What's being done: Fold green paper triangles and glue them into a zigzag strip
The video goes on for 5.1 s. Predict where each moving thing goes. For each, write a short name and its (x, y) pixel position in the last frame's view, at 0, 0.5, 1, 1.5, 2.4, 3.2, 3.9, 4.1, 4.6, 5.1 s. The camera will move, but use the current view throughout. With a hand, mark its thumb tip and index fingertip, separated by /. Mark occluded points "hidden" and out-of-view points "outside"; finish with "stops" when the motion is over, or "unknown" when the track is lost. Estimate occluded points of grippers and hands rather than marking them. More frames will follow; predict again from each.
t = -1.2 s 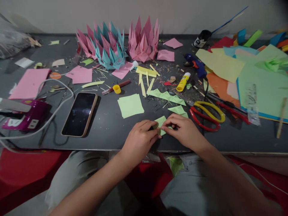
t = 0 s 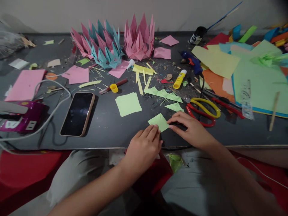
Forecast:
left hand: (161, 140)/(160, 132) (158, 135)/(161, 131) (157, 135)/(159, 135) (157, 134)/(159, 136) (158, 135)/(160, 137) (156, 140)/(162, 134) (161, 132)/(160, 133) (161, 131)/(161, 132) (161, 136)/(163, 133) (161, 141)/(164, 130)
right hand: (171, 125)/(168, 125) (165, 130)/(162, 127) (168, 136)/(165, 137) (167, 133)/(167, 134) (166, 131)/(167, 133) (170, 131)/(171, 131) (166, 129)/(167, 131) (167, 128)/(167, 131) (167, 127)/(167, 130) (170, 129)/(172, 128)

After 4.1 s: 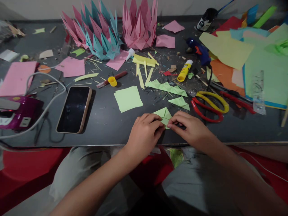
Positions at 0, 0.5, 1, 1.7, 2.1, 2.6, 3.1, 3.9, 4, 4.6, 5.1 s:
light green origami paper: (163, 117) (163, 116) (164, 118) (158, 115) (153, 112) (153, 119) (153, 119) (154, 117) stops
left hand: (163, 127)/(163, 129) (163, 132)/(165, 129) (164, 138)/(166, 127) (155, 122)/(159, 110) (144, 118)/(146, 119) (152, 135)/(152, 133) (151, 130)/(151, 132) (149, 126)/(150, 130) (149, 126)/(150, 130) (147, 126)/(148, 130) (143, 126)/(148, 128)
right hand: (169, 124)/(170, 127) (170, 123)/(169, 127) (173, 125)/(175, 125) (161, 124)/(165, 122) (162, 119)/(161, 117) (164, 136)/(156, 131) (164, 136)/(156, 132) (164, 136)/(153, 131) (164, 136)/(153, 131) (163, 135)/(153, 129) (161, 135)/(152, 129)

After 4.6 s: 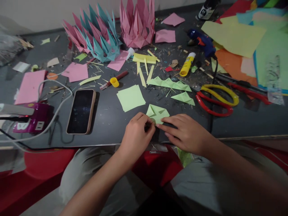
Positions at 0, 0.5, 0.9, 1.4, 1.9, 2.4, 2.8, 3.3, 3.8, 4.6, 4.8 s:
left hand: (151, 124)/(152, 128) (147, 124)/(152, 125) (144, 138)/(153, 124) (148, 142)/(153, 127) (149, 142)/(155, 127) (149, 143)/(156, 127) (158, 142)/(154, 125) (148, 127)/(147, 115) (156, 133)/(157, 131) (158, 134)/(156, 131) (159, 132)/(156, 132)
right hand: (168, 132)/(157, 127) (166, 132)/(156, 127) (170, 131)/(159, 127) (166, 129)/(158, 128) (175, 128)/(160, 126) (173, 123)/(162, 123) (162, 112)/(155, 107) (167, 126)/(161, 120) (164, 130)/(160, 133) (167, 129)/(165, 130) (166, 126)/(165, 128)

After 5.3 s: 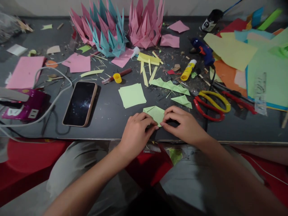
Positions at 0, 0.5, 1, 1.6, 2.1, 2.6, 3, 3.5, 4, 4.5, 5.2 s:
left hand: (156, 127)/(156, 127) (155, 127)/(157, 127) (152, 137)/(158, 127) (146, 129)/(151, 125) (147, 128)/(150, 126) (149, 122)/(151, 123) (149, 121)/(152, 124) (148, 120)/(150, 123) (143, 133)/(150, 126) (140, 127)/(144, 124) (150, 120)/(150, 120)
right hand: (163, 123)/(165, 124) (164, 122)/(165, 125) (162, 123)/(165, 123) (167, 123)/(162, 125) (164, 132)/(155, 131) (164, 133)/(154, 130) (163, 133)/(151, 129) (163, 133)/(151, 128) (162, 132)/(150, 127) (165, 132)/(153, 129) (162, 132)/(156, 129)

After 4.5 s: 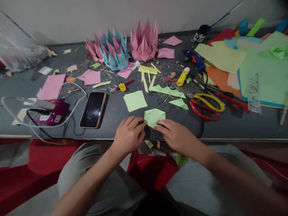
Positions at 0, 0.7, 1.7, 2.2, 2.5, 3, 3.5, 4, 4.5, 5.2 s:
left hand: (143, 128)/(146, 125) (151, 121)/(152, 122) (153, 131)/(156, 128) (158, 127)/(155, 127) (157, 126)/(156, 127) (156, 135)/(158, 128) (151, 127)/(149, 129) (154, 129)/(156, 126) (151, 122)/(153, 123) (150, 121)/(153, 122)
right hand: (165, 131)/(155, 129) (162, 131)/(157, 129) (167, 127)/(161, 126) (162, 122)/(161, 124) (160, 121)/(159, 121) (164, 127)/(158, 123) (172, 119)/(164, 119) (163, 124)/(157, 126) (158, 126)/(157, 125) (163, 124)/(155, 121)

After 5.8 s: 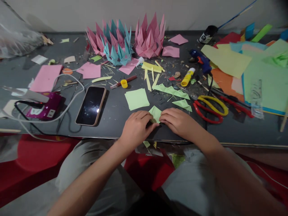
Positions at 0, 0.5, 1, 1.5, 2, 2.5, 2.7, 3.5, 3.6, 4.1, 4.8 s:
light green origami paper: (156, 115) (156, 115) (155, 116) (153, 116) (154, 119) (155, 121) (154, 122) (152, 124) stops
left hand: (157, 124)/(152, 122) (156, 123)/(154, 119) (151, 120)/(152, 111) (145, 115)/(146, 113) (145, 116)/(150, 116) (147, 119)/(149, 120) (146, 119)/(150, 120) (144, 125)/(149, 124) (145, 125)/(149, 123) (147, 130)/(152, 121) (143, 128)/(147, 120)
right hand: (163, 120)/(159, 122) (158, 118)/(158, 112) (161, 115)/(159, 115) (161, 115)/(157, 107) (160, 119)/(158, 113) (165, 117)/(158, 114) (163, 119)/(156, 116) (165, 128)/(154, 126) (164, 128)/(154, 126) (160, 129)/(151, 125) (164, 128)/(156, 126)

